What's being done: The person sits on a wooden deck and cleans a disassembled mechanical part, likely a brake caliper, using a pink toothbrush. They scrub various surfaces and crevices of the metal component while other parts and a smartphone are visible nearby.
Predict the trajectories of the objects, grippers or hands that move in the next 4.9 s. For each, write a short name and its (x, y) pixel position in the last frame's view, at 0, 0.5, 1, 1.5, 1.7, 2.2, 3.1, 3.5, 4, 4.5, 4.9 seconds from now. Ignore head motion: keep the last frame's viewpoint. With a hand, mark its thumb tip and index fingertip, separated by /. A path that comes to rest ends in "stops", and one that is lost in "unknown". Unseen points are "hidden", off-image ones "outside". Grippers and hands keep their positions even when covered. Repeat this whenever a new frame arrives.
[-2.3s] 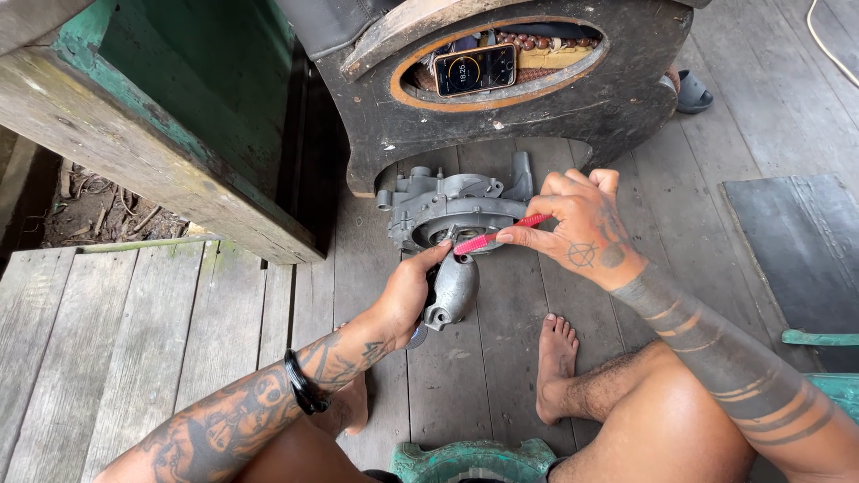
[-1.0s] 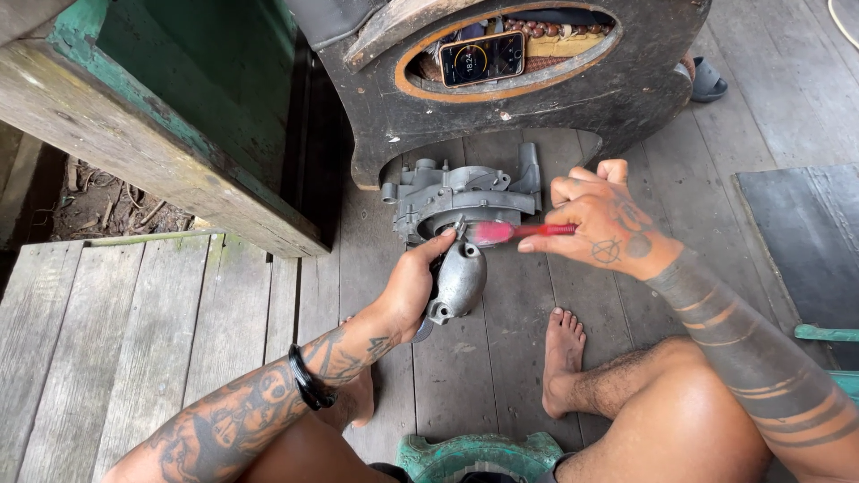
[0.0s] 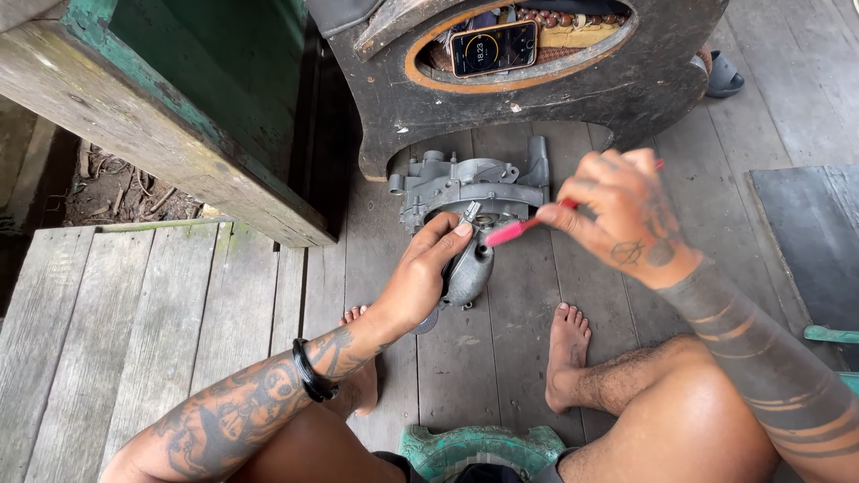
pink toothbrush: (553, 213) (556, 222) (563, 210) (559, 215) (565, 206) (564, 213) (551, 218) (555, 218) (554, 231) (558, 227) (553, 233)
domed metal housing with spring: (466, 266) (465, 258) (468, 257) (471, 267) (476, 270) (477, 266) (473, 265) (474, 276) (473, 287) (471, 283) (474, 294)
left hand: (465, 233)/(472, 252) (466, 225)/(470, 235) (474, 232)/(473, 231) (471, 229)/(479, 246) (478, 235)/(483, 252) (478, 236)/(480, 242) (468, 226)/(480, 245) (475, 229)/(485, 250) (483, 236)/(486, 260) (479, 231)/(471, 261) (482, 244)/(495, 268)
right hand: (538, 209)/(574, 212) (538, 218)/(572, 222) (543, 209)/(575, 208) (538, 213)/(573, 207) (548, 199)/(583, 199) (543, 206)/(582, 214) (540, 204)/(576, 222) (538, 206)/(569, 213) (544, 232)/(568, 211) (549, 216)/(591, 228) (550, 238)/(571, 208)

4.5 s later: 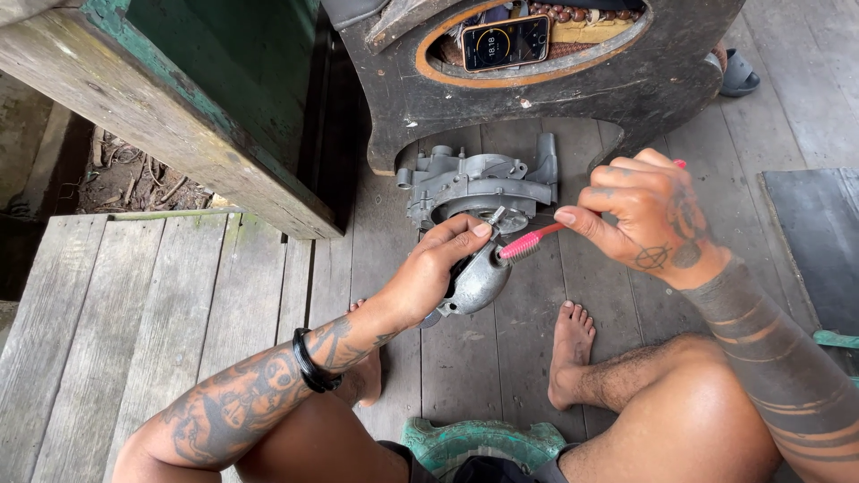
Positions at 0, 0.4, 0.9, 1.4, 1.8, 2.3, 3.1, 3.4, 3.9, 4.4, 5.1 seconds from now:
pink toothbrush: (566, 221) (561, 227) (564, 233) (599, 218) (582, 226) (589, 231) (595, 218) (592, 232) (592, 248) (608, 238) (598, 232)
domed metal housing with spring: (478, 275) (480, 286) (475, 270) (482, 239) (476, 231) (481, 234) (482, 252) (482, 274) (489, 296) stops
left hand: (488, 224)/(479, 254) (490, 237)/(503, 261) (481, 226)/(468, 250) (460, 224)/(473, 195) (465, 222)/(462, 189) (473, 227)/(470, 195) (476, 223)/(484, 227) (490, 232)/(492, 248) (508, 265)/(506, 278) (504, 260)/(499, 277) (505, 263)/(495, 285)
right hand: (558, 210)/(600, 223) (558, 232)/(580, 203) (556, 225)/(606, 238) (600, 221)/(614, 238) (578, 230)/(575, 222) (582, 235)/(580, 221) (586, 222)/(584, 208) (576, 238)/(565, 227) (578, 254)/(575, 256) (582, 252)/(571, 242) (565, 261)/(554, 237)

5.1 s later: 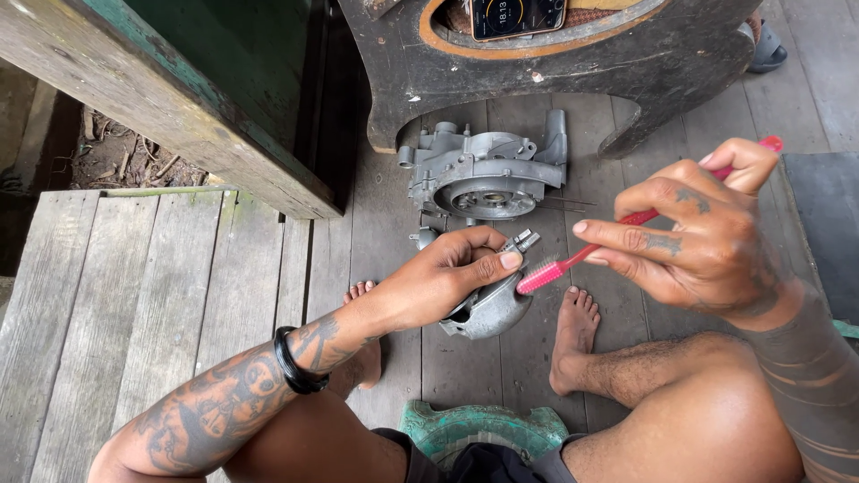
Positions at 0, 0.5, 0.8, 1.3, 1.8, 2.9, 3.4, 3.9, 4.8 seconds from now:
pink toothbrush: (623, 225) (617, 239) (648, 215) (628, 222) (632, 220) (616, 213) (611, 213) (612, 208) (601, 222)
domed metal housing with spring: (494, 297) (492, 294) (487, 278) stops
left hand: (517, 256)/(505, 279) (512, 259)/(504, 267) (501, 238)/(489, 253) (503, 242)/(490, 254) (502, 241)/(494, 254) (485, 241)/(497, 248) stops
right hand: (584, 256)/(573, 230) (588, 258)/(577, 246) (614, 229)/(604, 214) (590, 248)/(574, 225) (595, 247)/(582, 222) (597, 226)/(584, 209) (594, 224)/(580, 204) (593, 219)/(581, 199) (582, 235)/(567, 211)

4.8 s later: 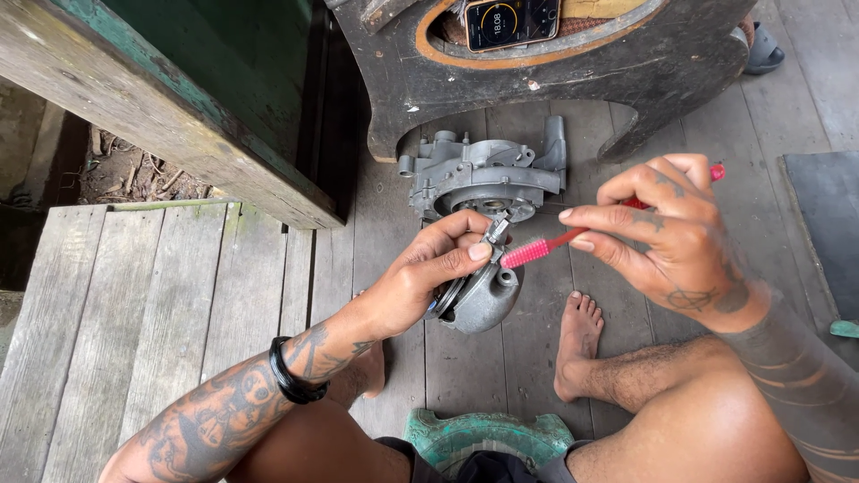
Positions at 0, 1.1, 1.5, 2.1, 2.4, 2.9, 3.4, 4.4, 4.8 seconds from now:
pink toothbrush: (596, 225) (593, 223) (607, 206) (609, 209) (607, 216) (606, 207) (612, 198) (605, 208) (594, 215)
domed metal housing with spring: (481, 286) (487, 273) (489, 271) (487, 271) (490, 276) (495, 280) (498, 279) (495, 274) (498, 280)
left hand: (486, 248)/(494, 254) (486, 243)/(501, 230) (488, 245)/(500, 231) (490, 253)/(497, 234) (494, 258)/(502, 235) (505, 271)/(511, 240) (501, 274)/(509, 237) (502, 269)/(502, 234) (507, 286)/(511, 237)
right hand: (578, 238)/(563, 215) (579, 229)/(570, 209) (592, 210)/(585, 190) (591, 213)/(585, 193) (589, 221)/(581, 198) (590, 212)/(582, 192) (605, 201)/(591, 185) (594, 213)/(585, 194) (585, 219)/(569, 210)

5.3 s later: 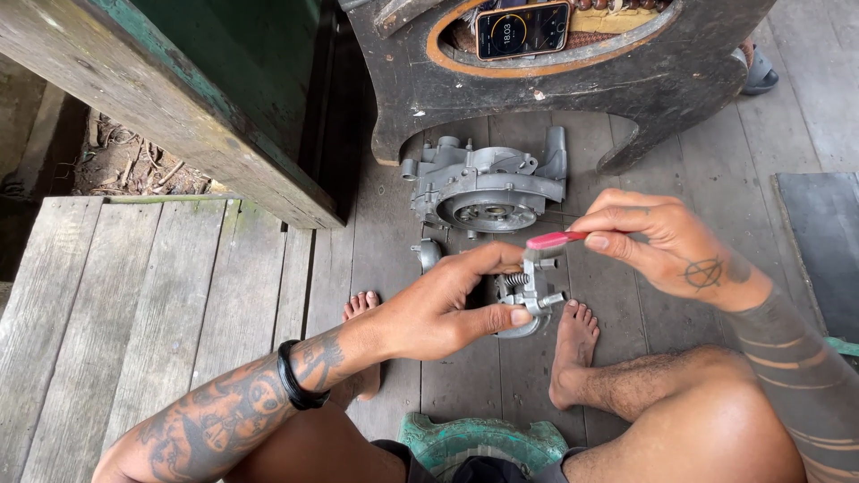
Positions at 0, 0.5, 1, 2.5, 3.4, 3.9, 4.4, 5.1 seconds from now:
pink toothbrush: (596, 235) (587, 251) (585, 269) (585, 275) (600, 251) (616, 220) (616, 222) (578, 250)
domed metal housing with spring: (518, 298) (519, 349) (506, 377) (489, 367) (500, 322) (504, 303) (501, 298) (476, 278)
left hand: (527, 317)/(545, 261) (523, 356)/(559, 313) (524, 384)/(557, 358) (512, 379)/(539, 352) (513, 331)/(527, 296) (512, 319)/(524, 271) (513, 314)/(524, 268) (467, 253)/(478, 225)
right hand: (590, 240)/(567, 235) (596, 253)/(570, 261) (593, 261)/(582, 283) (578, 291)/(568, 301) (593, 260)/(579, 263) (616, 223)/(599, 223) (615, 225)/(600, 221) (576, 242)/(578, 262)

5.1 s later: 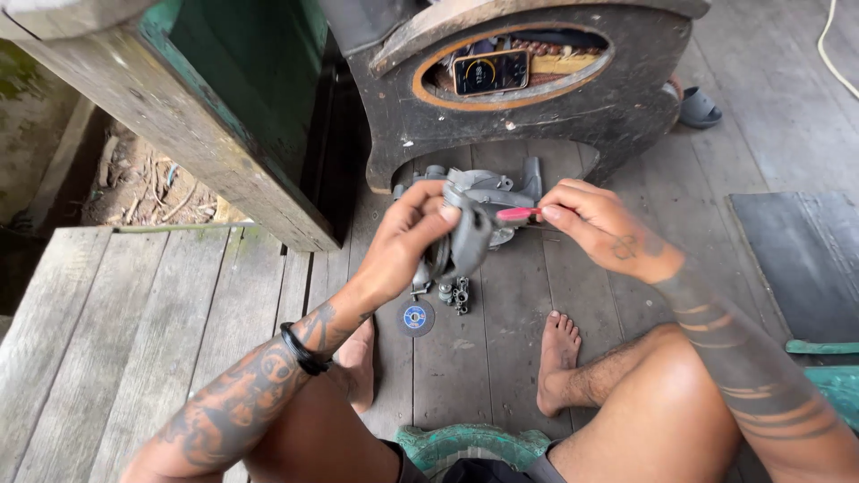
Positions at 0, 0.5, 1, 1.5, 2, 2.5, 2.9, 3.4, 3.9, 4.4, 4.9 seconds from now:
pink toothbrush: (548, 212) (516, 252) (493, 310) (473, 310) (493, 274) (469, 299) (470, 300) (478, 287) (466, 318) (480, 294) (487, 292)
domed metal housing with spring: (462, 236) (405, 277) (396, 308) (424, 316) (426, 319) (421, 319) (420, 321) (416, 322) (421, 324) (429, 327) (431, 324)
left hand: (453, 213)/(462, 193) (392, 254)/(414, 260) (376, 270)/(403, 287) (410, 275)/(433, 288) (410, 278)/(443, 284) (405, 285)/(435, 290) (403, 287)/(430, 292) (398, 284)/(423, 290) (404, 285)/(437, 286) (411, 286)/(445, 288) (413, 286)/(444, 290)
right hand: (545, 204)/(549, 224) (507, 251)/(515, 264) (489, 317)/(485, 315) (482, 325)/(465, 304) (496, 281)/(510, 282) (469, 304)/(491, 303) (470, 304)/(489, 306) (481, 294)/(500, 297) (467, 321)/(486, 319) (483, 297)/(498, 300) (490, 294)/(506, 300)

